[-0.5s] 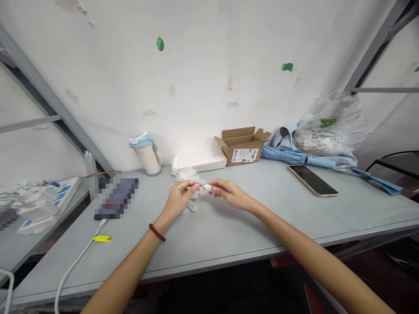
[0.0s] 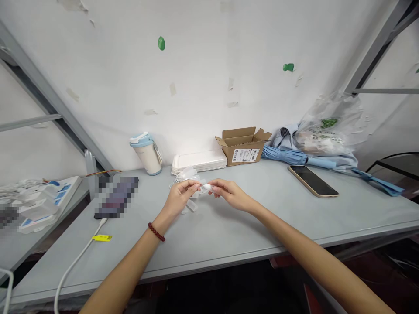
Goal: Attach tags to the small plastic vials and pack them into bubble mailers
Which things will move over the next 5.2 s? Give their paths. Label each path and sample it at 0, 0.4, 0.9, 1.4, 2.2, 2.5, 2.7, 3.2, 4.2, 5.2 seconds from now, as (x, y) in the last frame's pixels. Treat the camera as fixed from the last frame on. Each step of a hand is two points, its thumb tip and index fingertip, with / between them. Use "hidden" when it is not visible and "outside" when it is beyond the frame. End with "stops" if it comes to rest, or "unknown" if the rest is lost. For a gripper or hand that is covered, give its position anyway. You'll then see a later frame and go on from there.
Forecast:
small plastic vial with tag: (205, 188) (206, 191) (204, 193) (204, 189) (209, 185) (210, 185) (209, 187) (222, 177) hidden hidden
left hand: (200, 184)/(202, 188) (202, 189)/(204, 194) (201, 192)/(204, 194) (198, 189)/(200, 193) (185, 179)/(186, 182) (174, 173)/(175, 172) (176, 174)/(179, 171) (196, 185)/(199, 180) (170, 173)/(170, 169) (179, 179)/(184, 177)
right hand: (213, 188)/(206, 188) (213, 190)/(206, 191) (210, 192)/(204, 192) (211, 190)/(205, 188) (216, 184)/(211, 179) (216, 188)/(210, 178) (214, 193)/(209, 186) (222, 172)/(220, 177) (216, 179)/(216, 181) (210, 162)/(209, 164)

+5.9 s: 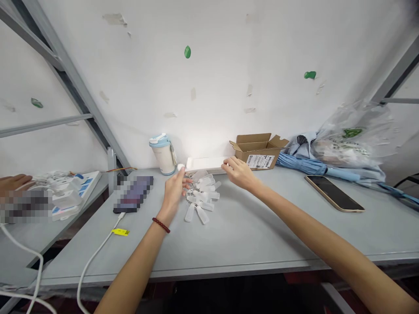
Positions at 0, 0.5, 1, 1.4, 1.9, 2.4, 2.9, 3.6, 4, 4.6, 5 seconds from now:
white bubble mailer: (208, 163) (224, 176) (234, 181) (234, 187) (241, 189) (245, 180) (245, 182) (245, 184) (245, 183) stops
left hand: (185, 169)/(188, 176) (191, 180)/(191, 178) (202, 182)/(201, 181) (207, 185)/(207, 185) (215, 190)/(203, 200) (198, 190)/(197, 192) (194, 190)/(191, 194) (196, 178)/(195, 179) (193, 182)/(193, 180) (195, 185)/(195, 188) (199, 185)/(198, 188)
right hand: (228, 166)/(222, 170) (229, 183)/(225, 181) (230, 186)/(217, 175) (221, 198)/(212, 178) (218, 203)/(216, 178) (231, 185)/(229, 170) (231, 186)/(226, 172) (229, 189)/(224, 175) (231, 184)/(227, 171) (234, 181)/(233, 168) (232, 184)/(229, 171)

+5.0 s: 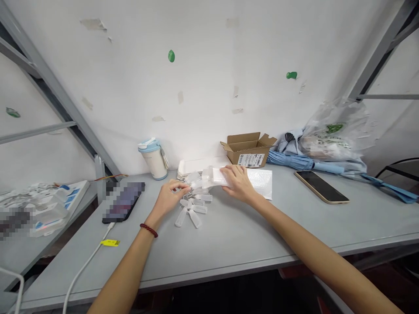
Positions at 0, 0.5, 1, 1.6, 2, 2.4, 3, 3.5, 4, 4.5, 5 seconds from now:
white bubble mailer: (239, 181) (231, 186) (241, 180) (240, 180) (238, 181) (235, 184) (233, 187) (231, 180) (219, 185) (224, 176) (241, 185)
small plastic vial with tag: hidden hidden hidden (188, 178) (194, 179) (195, 180) (203, 189) hidden hidden hidden hidden
left hand: (191, 188)/(190, 191) (202, 191)/(204, 193) (176, 178)/(178, 178) (181, 178)/(182, 178) (188, 180)/(189, 180) (189, 180)/(190, 182) (205, 192)/(212, 195) (197, 183)/(199, 184) (199, 184)/(193, 201) (194, 178)/(203, 195) (198, 181)/(203, 197)
right hand: (225, 185)/(221, 172) (216, 195)/(210, 183) (227, 181)/(223, 169) (225, 183)/(221, 171) (223, 185)/(219, 173) (220, 190)/(216, 177) (218, 195)/(211, 182) (226, 189)/(219, 172) (223, 185)/(213, 175) (233, 178)/(223, 169) (237, 188)/(229, 177)

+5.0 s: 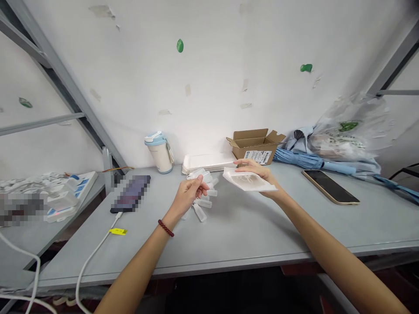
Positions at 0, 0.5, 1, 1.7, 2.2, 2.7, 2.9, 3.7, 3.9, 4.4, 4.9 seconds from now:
white bubble mailer: (247, 181) (228, 188) (227, 184) (236, 180) (256, 176) (266, 176) (270, 177) (264, 172) stops
left hand: (203, 175)/(208, 191) (216, 191)/(214, 189) (210, 184)/(206, 178) (218, 192)/(223, 189) (230, 187)/(230, 189) (254, 192)/(247, 200) (252, 191)/(245, 197) (240, 185)/(240, 190) (240, 184)/(240, 190) (236, 183)/(237, 186) (238, 183)/(239, 186)
right hand: (243, 184)/(235, 173) (229, 192)/(221, 183) (221, 193)/(220, 188) (223, 192)/(224, 180) (236, 178)/(231, 181) (235, 177)/(235, 179) (234, 177)/(235, 178) (232, 170)/(232, 171) stops

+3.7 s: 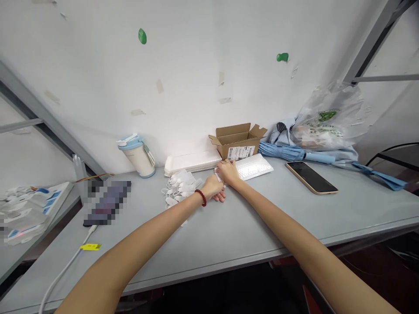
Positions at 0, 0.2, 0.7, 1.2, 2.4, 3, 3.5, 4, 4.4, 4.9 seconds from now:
left hand: (225, 183)/(224, 189) (224, 182)/(224, 188) (219, 182)/(221, 185) (222, 182)/(223, 184) (224, 183)/(223, 188) (196, 165)/(196, 164) (194, 164)/(196, 165) (192, 163)/(195, 164) (190, 162)/(192, 163) (183, 166)/(187, 164)

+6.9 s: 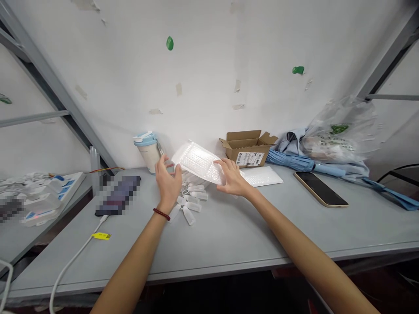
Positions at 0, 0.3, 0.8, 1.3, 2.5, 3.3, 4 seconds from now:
white bubble mailer: (201, 163) (201, 170) (222, 179) (236, 173) (240, 177) (232, 179) (240, 176)
left hand: (179, 166)/(169, 154) (176, 166)/(176, 163) (198, 177)/(197, 176) (182, 171)/(181, 174) (186, 185)/(185, 189) (194, 176)/(197, 178) (188, 195)/(186, 195)
right hand: (218, 186)/(214, 163) (215, 189)/(211, 166) (208, 191)/(208, 165) (222, 176)/(219, 160) (229, 177)/(222, 169) (221, 180)/(212, 171) (228, 176)/(221, 166)

